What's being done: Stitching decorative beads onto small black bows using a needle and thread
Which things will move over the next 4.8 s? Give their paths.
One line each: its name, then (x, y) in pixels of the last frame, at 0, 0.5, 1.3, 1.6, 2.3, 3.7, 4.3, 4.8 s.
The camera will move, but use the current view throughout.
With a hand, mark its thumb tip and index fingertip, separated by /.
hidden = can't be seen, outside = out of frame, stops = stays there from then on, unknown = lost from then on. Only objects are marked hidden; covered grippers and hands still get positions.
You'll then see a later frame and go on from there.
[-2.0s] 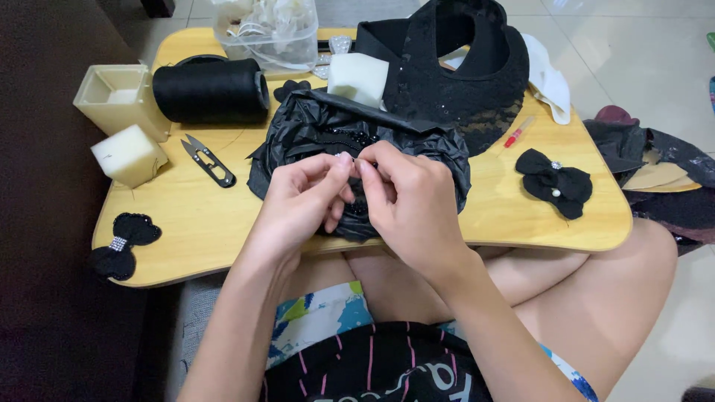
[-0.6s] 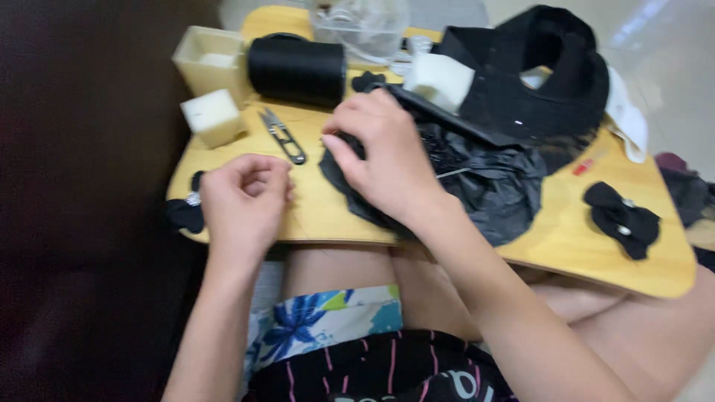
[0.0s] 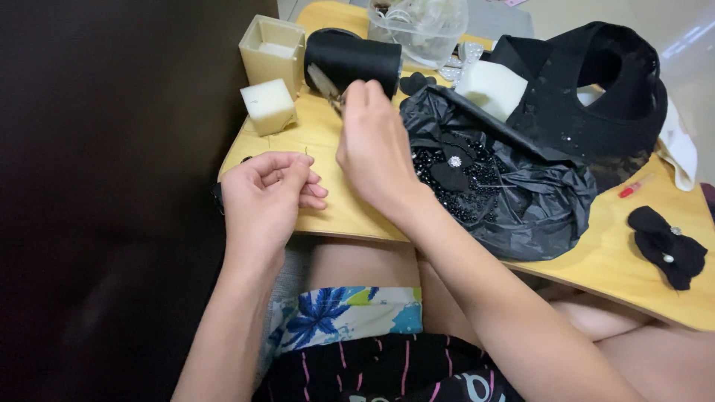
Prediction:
black thread snips: (330, 92) (374, 144) (378, 147) (370, 150) (363, 148) (382, 146) (368, 157) (379, 149)
piece of black thread: (306, 152) (332, 148) (363, 144) (356, 144) (359, 146) (366, 148) stops
left hand: (306, 165)/(312, 164) (329, 155)/(335, 157) (357, 154)/(360, 157) (354, 152)/(355, 155) (357, 152)/(358, 159) (363, 158)/(365, 166) (349, 153)/(362, 160) (349, 157)/(361, 163)
right hand: (351, 122)/(351, 109) (377, 140)/(385, 178) (385, 139)/(393, 191) (379, 149)/(387, 197) (371, 148)/(373, 195) (393, 142)/(388, 194) (375, 152)/(382, 198) (381, 141)/(389, 194)

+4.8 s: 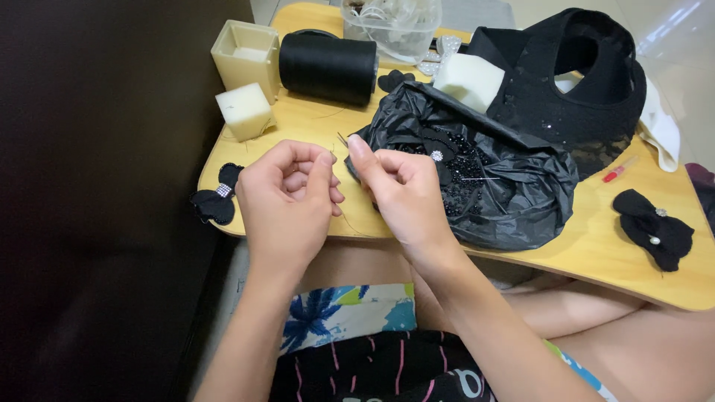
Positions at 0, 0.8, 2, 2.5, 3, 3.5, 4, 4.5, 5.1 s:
black thread snips: (350, 148) (338, 155) (338, 144) (327, 126) (341, 137) stops
sewing needle: (478, 179) (478, 179) (478, 179) (478, 179) hidden hidden hidden hidden (629, 166)
piece of black thread: (333, 150) (333, 151) (321, 152) (293, 128) hidden hidden hidden hidden hidden
left hand: (319, 159)/(332, 163) (323, 159)/(335, 166) (312, 159)/(324, 162) (286, 135)/(298, 136) (289, 126)/(304, 128) (297, 121)/(308, 120) (263, 127)/(271, 129) (310, 150)/(312, 150) (338, 140)/(347, 143)
right hand: (350, 141)/(363, 193) (338, 147)/(353, 198) (341, 147)/(349, 174) (335, 134)/(317, 160) (440, 180)/(432, 191) (541, 143)/(529, 150) (603, 121)/(579, 144) (637, 148)/(644, 174) (633, 171)/(617, 185)

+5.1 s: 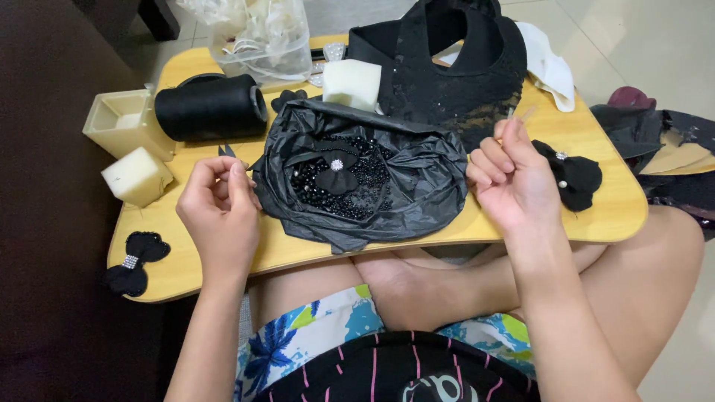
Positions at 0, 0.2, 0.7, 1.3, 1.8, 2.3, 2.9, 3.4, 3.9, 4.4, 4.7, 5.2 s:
black bow with round rhinestone: (336, 165) (336, 165) (336, 165) (336, 165) (336, 165) (336, 165) (336, 165) (342, 163) (344, 169) (340, 184) (366, 182) (355, 196)
sewing needle: (511, 114) (490, 122) (488, 122) (484, 124) (480, 125) (481, 128) (478, 132) (481, 133) hidden hidden hidden (405, 156)
piece of black thread: hidden hidden hidden hidden hidden (258, 226) (239, 229) stops
left hand: (232, 167)/(243, 168) (234, 167)/(243, 168) (229, 167)/(236, 167) (228, 167)/(235, 167) (237, 169)/(244, 168) (232, 170)/(239, 169) (341, 157)/(316, 156) (333, 141)/(329, 142) (328, 136)/(328, 137) (328, 152)/(329, 154) (343, 156)/(356, 158) (353, 154)/(352, 167)
right hand: (516, 117)/(506, 135) (499, 124)/(489, 135) (496, 133)/(486, 133) (494, 133)/(483, 129) (487, 134)/(476, 134) (492, 138)/(481, 139) (489, 142)/(479, 142) (489, 143)/(477, 142) (393, 144)/(387, 139) (369, 152)/(364, 162) (388, 156)/(385, 164) (381, 162)/(375, 170)

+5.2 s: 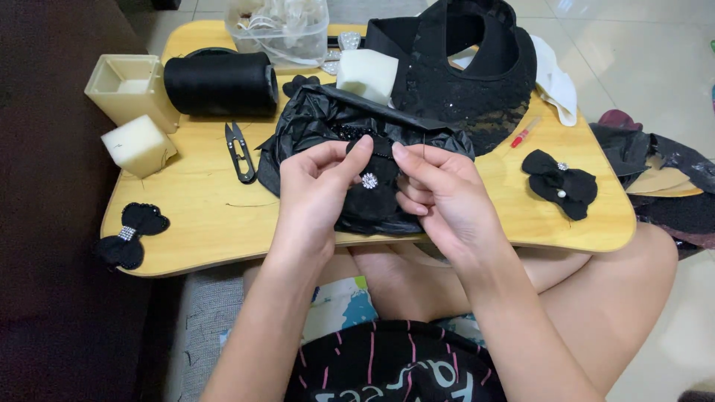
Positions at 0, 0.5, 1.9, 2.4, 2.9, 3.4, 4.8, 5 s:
black bow with round rhinestone: (369, 181) (378, 179) (396, 183) (397, 181) (399, 181) (397, 183) (391, 194) (389, 194)
sewing needle: (423, 145) (430, 142) hidden hidden hidden (443, 150) (437, 159) (435, 161)
left hand: (369, 140)/(365, 153) (371, 146)/(367, 158) (384, 158)/(385, 168) (381, 158)/(379, 166) (373, 157)/(378, 162) (370, 158)/(377, 164) (373, 172)/(378, 169) (372, 171)/(374, 169)
right hand: (397, 150)/(390, 158) (403, 146)/(395, 155) (412, 147)/(409, 156) (414, 146)/(413, 156) (418, 149)/(419, 160) (416, 148)/(416, 160) (400, 159)/(399, 167) (400, 159)/(399, 167)

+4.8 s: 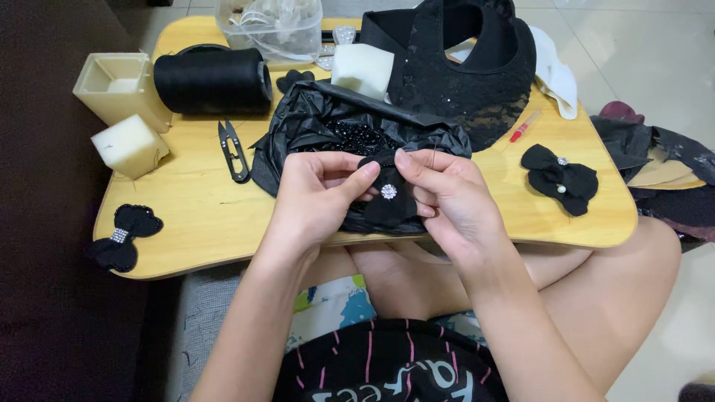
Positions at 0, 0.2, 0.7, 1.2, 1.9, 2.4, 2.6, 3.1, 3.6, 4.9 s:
black bow with round rhinestone: (389, 191) (387, 192) (369, 201) (373, 192) (375, 188) (374, 190) (372, 187) (369, 186) (374, 183) (386, 175)
sewing needle: (435, 155) (433, 157) (413, 167) hidden hidden hidden hidden hidden hidden hidden
left hand: (371, 169)/(375, 166) (369, 168)/(371, 166) (357, 173)/(361, 172) (359, 165)/(361, 169) (357, 163)/(358, 173) (356, 162)/(358, 172) (356, 160)/(357, 170) (353, 159)/(355, 172) (355, 156)/(357, 168) (355, 159)/(365, 159)
right hand: (397, 156)/(396, 164) (398, 156)/(397, 164) (383, 176)/(384, 180) (384, 161)/(385, 169) (392, 162)/(389, 173) (395, 166)/(390, 171) (395, 164)/(389, 170) (394, 169)/(388, 172) (401, 164)/(392, 167) (413, 152)/(431, 166)

